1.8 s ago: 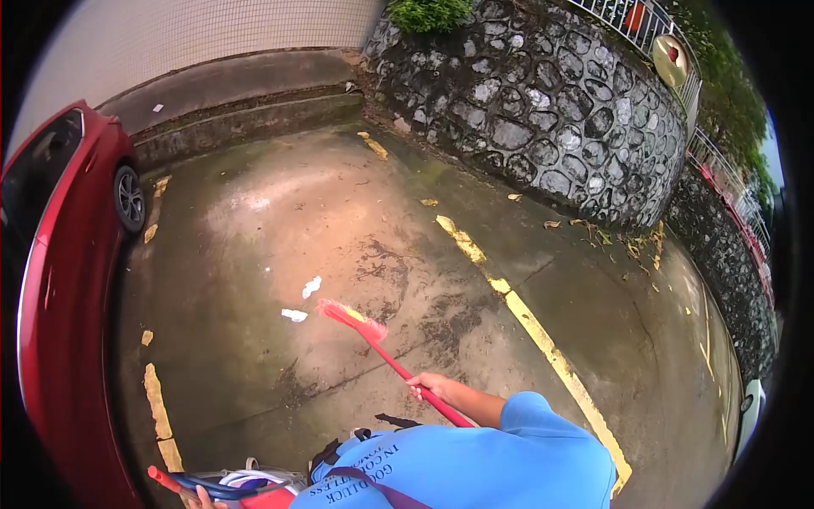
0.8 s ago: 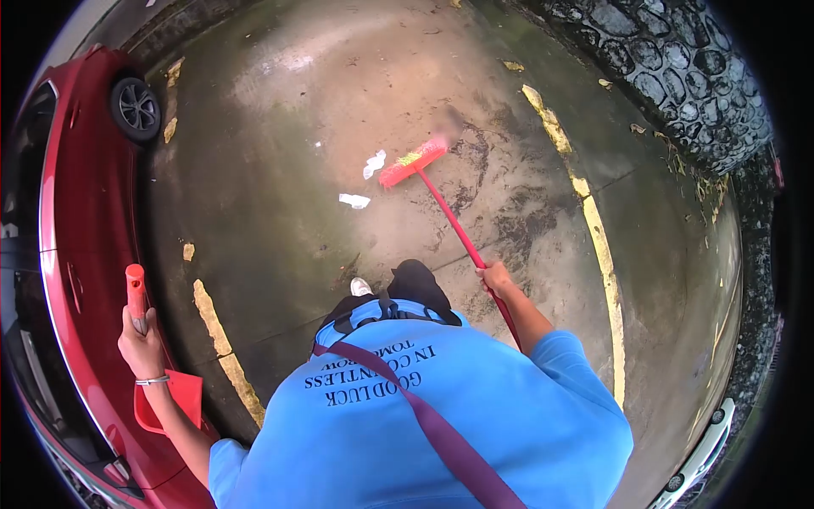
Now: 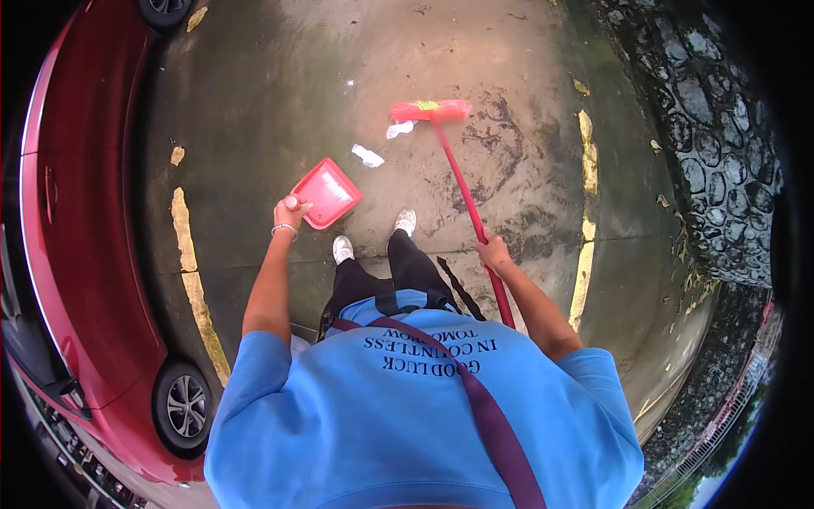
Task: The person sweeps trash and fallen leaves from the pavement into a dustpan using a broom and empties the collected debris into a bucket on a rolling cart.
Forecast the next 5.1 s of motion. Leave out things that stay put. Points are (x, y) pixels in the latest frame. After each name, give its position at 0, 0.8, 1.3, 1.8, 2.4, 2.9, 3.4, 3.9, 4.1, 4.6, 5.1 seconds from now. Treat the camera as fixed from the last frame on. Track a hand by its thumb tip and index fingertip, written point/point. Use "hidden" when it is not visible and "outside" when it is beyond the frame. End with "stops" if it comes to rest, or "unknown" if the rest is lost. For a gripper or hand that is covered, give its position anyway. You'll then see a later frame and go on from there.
red broom: (463, 188) (428, 191) (455, 237) (578, 175) (541, 162) (543, 113) (521, 147) (491, 109) (470, 68) (525, 91) (448, 9)
red long-handled dustpan: (324, 195) (331, 205) (358, 189) (457, 115) (452, 49) (470, 53) (461, 56) (453, 56) (452, 57) (437, 27) (413, 5)
white paper scrap: (368, 155) (368, 155) (353, 182) (421, 114) (418, 77) (438, 96) (435, 95) (424, 93) (418, 86) (403, 69) (396, 65)
crumpled white paper scrap: (399, 129) (399, 129) (362, 171) (440, 103) (453, 61) (481, 74) (481, 74) (481, 74) (471, 58) (442, 18) (422, 10)
left hand: (309, 205)/(301, 204) (312, 219)/(304, 220) (329, 200)/(324, 200) (386, 120)/(380, 118) (419, 31)/(413, 29) (445, 36)/(443, 33) (438, 35)/(435, 32) (441, 36)/(439, 32) (437, 33)/(435, 30) (403, 6)/(401, 3) (400, 3)/(401, 0)
right hand: (474, 247)/(484, 229) (464, 273)/(468, 243) (493, 324)/(494, 297) (567, 213)/(573, 203) (534, 216)/(539, 209) (527, 138)/(539, 137) (492, 197)/(507, 200) (469, 137)/(479, 145) (473, 121)/(473, 126) (507, 132)/(516, 143) (437, 23)/(446, 35)

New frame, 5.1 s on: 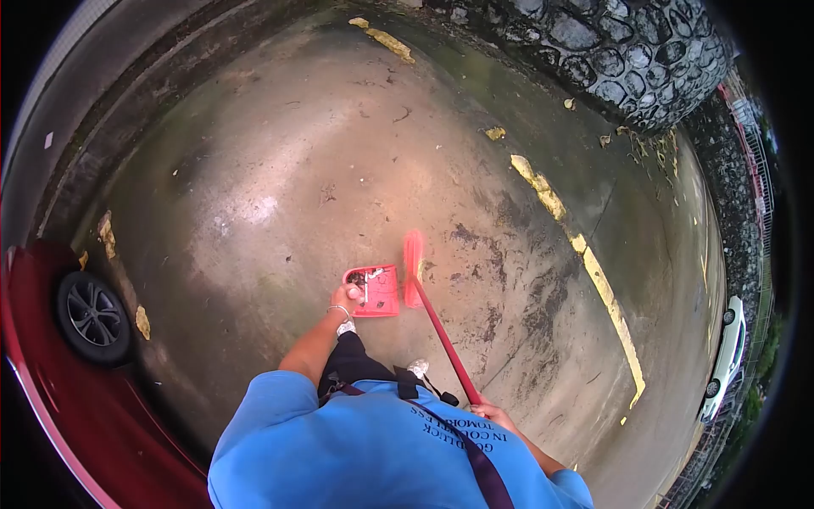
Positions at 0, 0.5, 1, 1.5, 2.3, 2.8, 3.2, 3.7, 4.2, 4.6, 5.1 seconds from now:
red broom: (445, 341) (364, 203) (285, 204) (223, 87) (292, 21) (312, 26) (270, 25) (356, 2) (327, 2) outside outside
red long-handled dustpan: (373, 291) (277, 247) (255, 226) (182, 154) (199, 91) (241, 64) (250, 58) (292, 12) (307, 9) (307, 4) outside
white paper scrap: (366, 290) (271, 251) (252, 229) (181, 157) (196, 93) (238, 65) hidden hidden hidden hidden hidden
crumpled white paper scrap: (374, 274) (269, 234) hidden hidden hidden hidden hidden hidden hidden hidden hidden
left hand: (361, 299)/(357, 294) (254, 269)/(250, 270) (221, 238)/(217, 240) (150, 212)/(149, 217) (166, 112)/(163, 114) (219, 72)/(216, 71) (224, 63)/(221, 62) (256, 17)/(254, 17) (294, 10)/(293, 8) (292, 2)/(291, 1) outside
right hand: (475, 408)/(474, 388) (403, 261)/(403, 229) (347, 224)/(343, 210) (261, 92)/(247, 87) (293, 33)/(308, 31) (309, 34)/(318, 35) (289, 16)/(293, 26) (343, 4)/(357, 12) outside/(318, 8) outside outside

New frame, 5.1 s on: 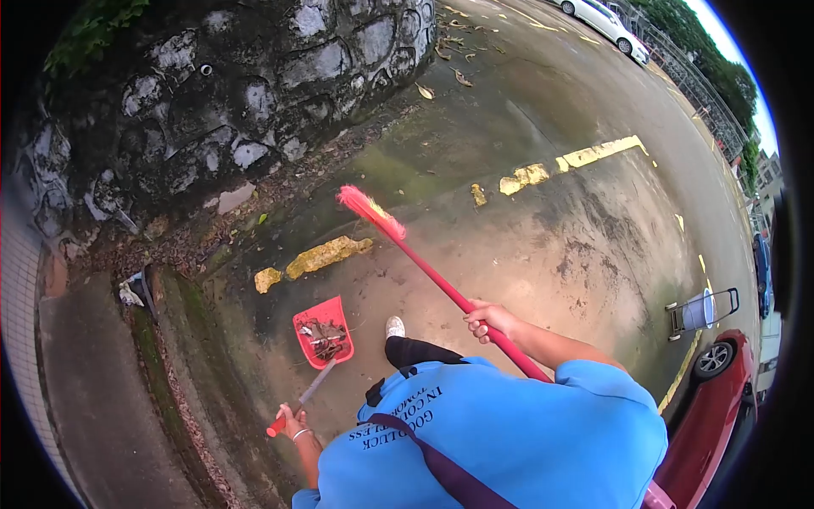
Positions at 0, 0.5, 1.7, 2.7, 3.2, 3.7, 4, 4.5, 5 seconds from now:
red broom: (443, 284) (465, 204) (585, 252) (614, 273) (651, 242) (660, 258) (651, 243) (683, 232) (697, 236)
red long-handled dustpan: (323, 333) (295, 255) (470, 173) (595, 196) (606, 206) (616, 220) (619, 221) (641, 198) (659, 181)
left hand: (280, 404)/(282, 406) (240, 301)/(242, 308) (414, 134)/(409, 140) (581, 157)/(577, 156) (593, 179)/(591, 177) (605, 203)/(603, 201) (611, 202)/(609, 200) (627, 174)/(624, 174) (648, 162)/(646, 162)
right hand: (468, 322)/(464, 305) (469, 234)/(471, 227) (567, 261)/(574, 270) (603, 265)/(604, 275) (647, 241)/(648, 251) (658, 268)/(658, 270) (667, 268)/(661, 265) (686, 245)/(684, 249) (696, 240)/(696, 245)

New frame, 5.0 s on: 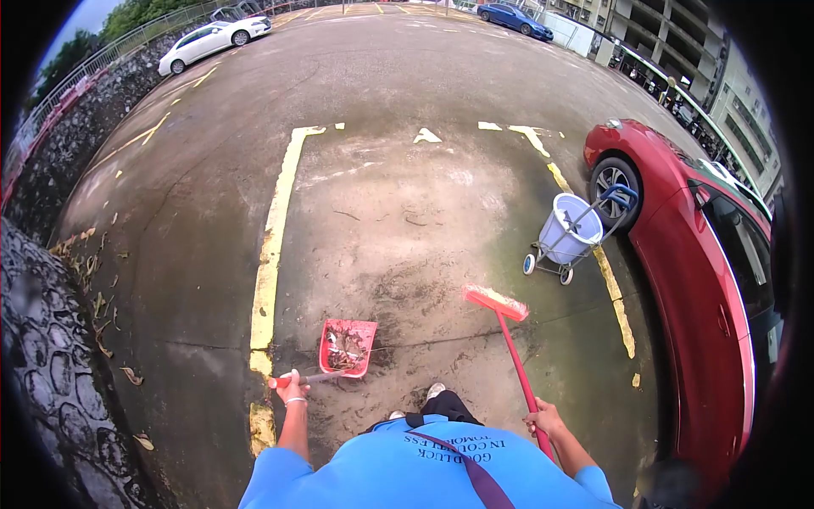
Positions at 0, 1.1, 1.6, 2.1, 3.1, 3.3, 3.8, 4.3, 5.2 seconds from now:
red broom: (519, 368) (374, 177) (418, 153) (416, 154) (472, 217) (479, 233) (498, 231) (501, 225) (501, 220)
red long-handled dustpan: (346, 349) (327, 216) (346, 167) (369, 160) (461, 112) (516, 94) (569, 140) (573, 110) (600, 108)
left hand: (294, 370)/(292, 375) (288, 230)/(286, 236) (321, 173)/(318, 175) (355, 163)/(352, 164) (425, 109)/(424, 109) (476, 102)/(475, 100) (536, 149)/(537, 149) (537, 112)/(540, 110) (595, 95)/(594, 92)
right hand: (525, 420)/(531, 396) (391, 185)/(387, 184) (430, 158)/(434, 160) (415, 158)/(423, 163) (452, 221)/(462, 229) (452, 236)/(459, 245) (457, 227)/(464, 246) (459, 213)/(468, 231) (460, 194)/(465, 213)

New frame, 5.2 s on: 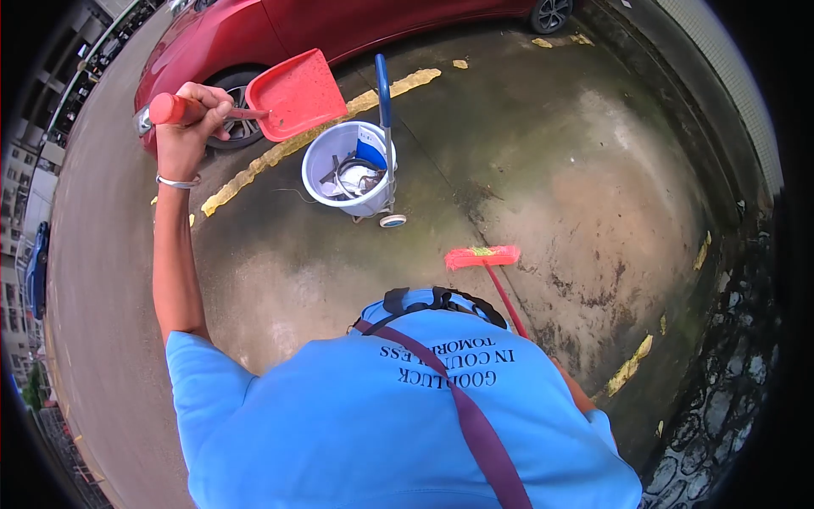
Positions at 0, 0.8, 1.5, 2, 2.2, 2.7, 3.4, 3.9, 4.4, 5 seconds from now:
red broom: (509, 307) (490, 355) (409, 436) (377, 488) (367, 504) outside outside outside outside outside
red long-handled dustpan: (295, 95) (483, 107) (433, 169) (441, 322) (441, 378) (485, 446) outside outside outside outside
rolling cart with pale bucket: (351, 168) (351, 168) (365, 160) (421, 226) (448, 259) (490, 308) (543, 450) (565, 476) (592, 485) (610, 503)
left hand: (231, 109)/(219, 110) (415, 33)/(411, 27) (412, 90)/(407, 85) unknown
right hand: (528, 379)/(532, 358) (465, 396)/(474, 386) (359, 432)/(367, 434) unknown

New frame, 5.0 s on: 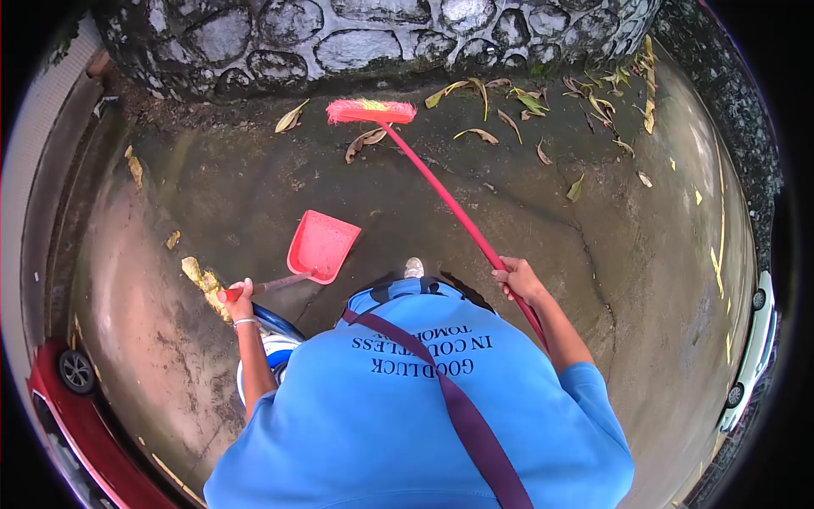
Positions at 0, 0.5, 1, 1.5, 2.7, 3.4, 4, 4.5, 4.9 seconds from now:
red broom: (453, 205) (368, 99) (335, 51) (508, 22) (574, 37) (548, 35) (614, 56) (662, 97) (676, 141)
red long-handled dustpan: (322, 248) (309, 193) (296, 140) (321, 107) (416, 17) (438, 22) (478, 28) (532, 31) (553, 43)
rolling cart with pale bucket: (270, 363) (272, 310) (271, 252) (290, 205) (403, 41) (434, 38) (434, 38) (434, 38) hidden
left hand: (248, 281)/(242, 285) (252, 220)/(244, 224) (253, 182)/(248, 186) (276, 134)/(273, 136) outside/(351, 0) outside outside outside outside
right hand: (494, 276)/(493, 270) (407, 118)/(402, 108) (353, 45)/(351, 49) (532, 11)/(525, 15) (589, 39)/(583, 39) (561, 37)/(555, 38) (624, 57)/(627, 60) (677, 108)/(674, 108) (692, 147)/(690, 150)

